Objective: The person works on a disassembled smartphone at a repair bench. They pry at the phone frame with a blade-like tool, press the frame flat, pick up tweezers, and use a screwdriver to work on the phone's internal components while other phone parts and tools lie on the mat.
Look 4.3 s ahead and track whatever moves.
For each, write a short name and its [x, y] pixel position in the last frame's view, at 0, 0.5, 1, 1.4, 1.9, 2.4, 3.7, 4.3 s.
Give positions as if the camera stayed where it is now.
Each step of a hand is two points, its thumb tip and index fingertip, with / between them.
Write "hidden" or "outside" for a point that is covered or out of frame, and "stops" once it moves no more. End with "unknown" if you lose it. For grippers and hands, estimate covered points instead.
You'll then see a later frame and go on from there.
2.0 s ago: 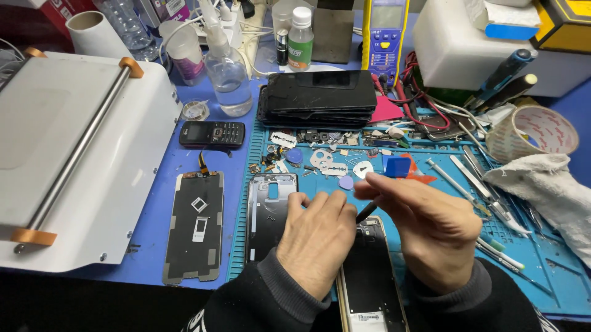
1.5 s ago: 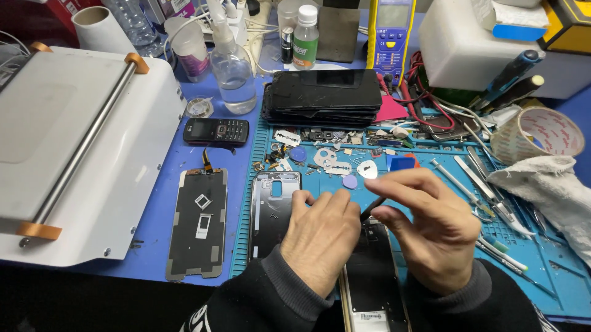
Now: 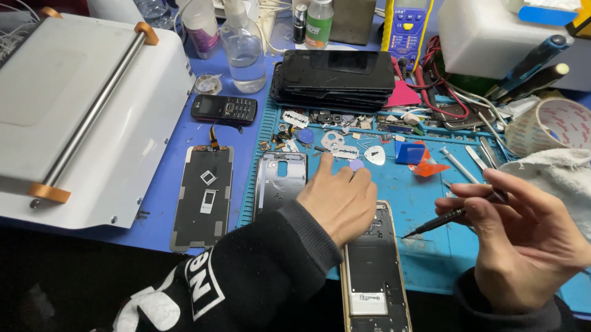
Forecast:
black precision screwdriver: [454, 215] [444, 221] [412, 238] [408, 241] [424, 221] [421, 220] stops
left hand: [364, 194]/[355, 196] [357, 193]/[354, 195] [358, 190]/[351, 197] [362, 194]/[353, 200] [344, 185]/[340, 194] [354, 197]/[342, 205] [363, 187]/[350, 188] [360, 203]/[349, 205]
right hand: [472, 201]/[496, 173] [466, 201]/[492, 174] [427, 222]/[452, 209] [423, 223]/[443, 213] [449, 210]/[466, 196] [446, 206]/[461, 193] [438, 206]/[452, 192] [437, 206]/[453, 193]

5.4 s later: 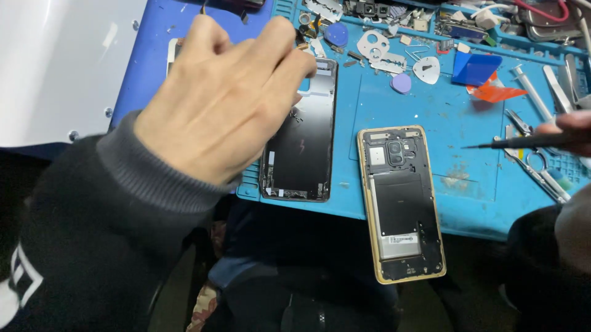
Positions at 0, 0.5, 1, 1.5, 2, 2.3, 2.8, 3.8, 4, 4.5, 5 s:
black precision screwdriver: [528, 141] [463, 113] [440, 129] [434, 121] [433, 119] [442, 109] [442, 120] [443, 119] [443, 114] [447, 110] [483, 148]
left hand: [281, 69]/[296, 54] [352, 133]/[370, 119] [393, 148]/[414, 109] [449, 154]/[411, 98] [436, 144]/[402, 108] [372, 128]/[399, 101] [393, 116]/[388, 124] [399, 118]/[393, 128] [400, 117]/[391, 131] [399, 115]/[390, 125] [405, 116]/[394, 121]
right hand: [559, 95]/[547, 86] [489, 87]/[526, 48] [454, 124]/[475, 105] [465, 101]/[468, 69] [432, 105]/[465, 81] [463, 98]/[476, 54] [460, 88]/[492, 73] [456, 100]/[480, 70] [443, 107]/[477, 65] [465, 98]/[485, 57] [512, 128]/[557, 96]

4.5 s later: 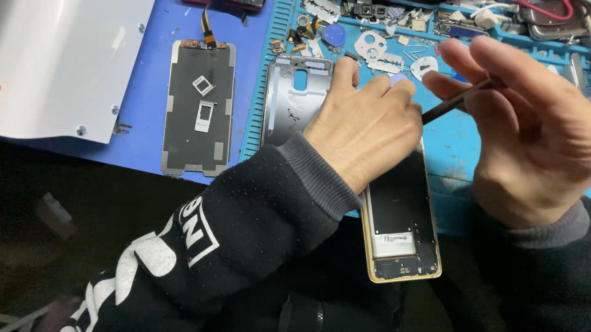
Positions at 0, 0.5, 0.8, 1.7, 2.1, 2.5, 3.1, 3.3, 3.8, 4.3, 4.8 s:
black precision screwdriver: [454, 103] [490, 141] [483, 140] [486, 144] [481, 149] [480, 144] [481, 147] [484, 148] [486, 143] [511, 134] [422, 117]
left hand: [406, 110]/[397, 121] [412, 113]/[401, 118] [417, 109]/[401, 115] [428, 117]/[406, 119] [425, 115]/[402, 122] [404, 96]/[380, 99] [418, 123]/[404, 126] [432, 123]/[407, 124] [297, 64]/[292, 58] [288, 65]/[294, 55] [329, 142]/[327, 142]
right hand: [473, 92]/[493, 50] [519, 122]/[563, 88] [501, 120]/[553, 94] [506, 127]/[551, 101] [499, 134]/[536, 114] [501, 129]/[543, 107] [500, 132]/[550, 109] [504, 137]/[553, 111] [506, 134]/[549, 103] [561, 116]/[558, 81] [437, 98]/[496, 66]

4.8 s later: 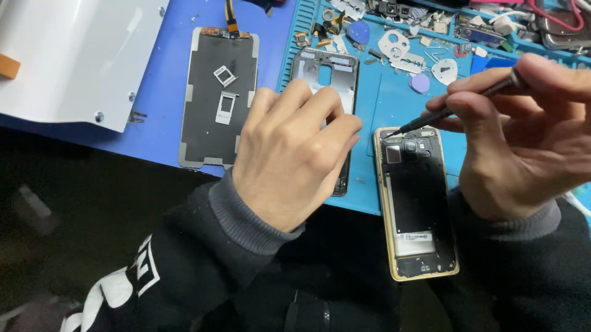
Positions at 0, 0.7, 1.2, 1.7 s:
black precision screwdriver: [447, 110] [425, 116] [405, 132] [412, 125]
left hand: [348, 132]/[347, 132] [342, 126]/[361, 120] [401, 141]/[423, 119] [401, 143]/[401, 132]
right hand: [462, 91]/[535, 58] [431, 97]/[501, 70] [403, 116]/[463, 105] [423, 101]/[438, 93]

